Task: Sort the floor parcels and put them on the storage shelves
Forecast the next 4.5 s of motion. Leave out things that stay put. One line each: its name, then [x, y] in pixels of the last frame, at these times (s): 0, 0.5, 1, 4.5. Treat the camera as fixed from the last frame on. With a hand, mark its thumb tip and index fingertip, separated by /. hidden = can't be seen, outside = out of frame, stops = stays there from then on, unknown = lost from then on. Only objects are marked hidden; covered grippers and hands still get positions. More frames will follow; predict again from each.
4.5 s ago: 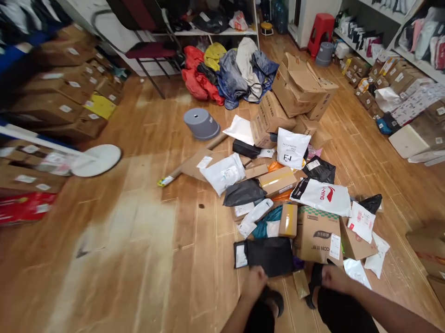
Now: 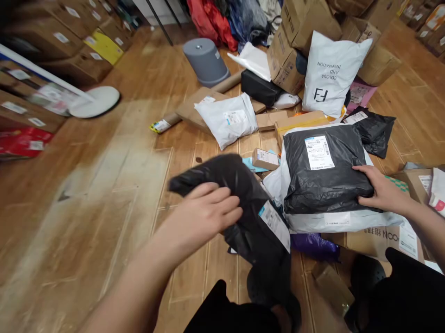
small dark gray mailer bag: [325, 168] [340, 171] hidden hidden
large black mailer bag: [243, 217] [215, 196] [341, 171] [314, 160]
left hand: [237, 210]/[229, 222] [107, 132]/[140, 157] [263, 154]/[265, 137] [191, 102]/[193, 105]
right hand: [355, 195]/[351, 168] [332, 212]/[316, 167] [370, 171]/[369, 164] outside/[88, 14]

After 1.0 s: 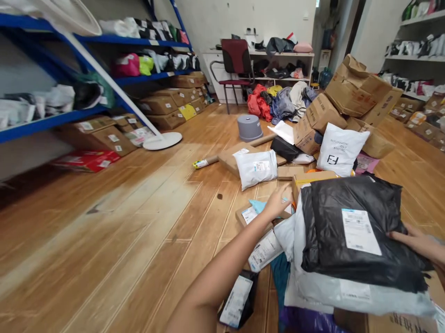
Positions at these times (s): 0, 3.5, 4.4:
large black mailer bag: [358, 229] [333, 214] [333, 214]
light gray mailer bag: [256, 168] [256, 168] [198, 85]
left hand: [289, 202]/[292, 189] [238, 155]/[238, 156] outside
right hand: [386, 233]/[385, 226] [216, 104]/[216, 117] [157, 137]/[222, 126]

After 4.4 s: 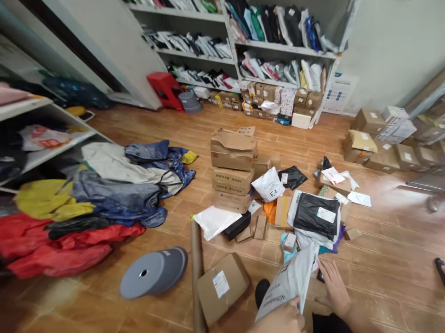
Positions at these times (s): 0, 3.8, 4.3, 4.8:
small dark gray mailer bag: hidden [289, 195] [288, 197] [298, 186]
light gray mailer bag: [291, 282] [340, 202] [327, 203] [316, 204]
left hand: outside [336, 212]/[331, 215] [293, 205]/[291, 204] [302, 209]/[301, 205]
right hand: [319, 297]/[312, 263] [341, 188]/[344, 192] unknown

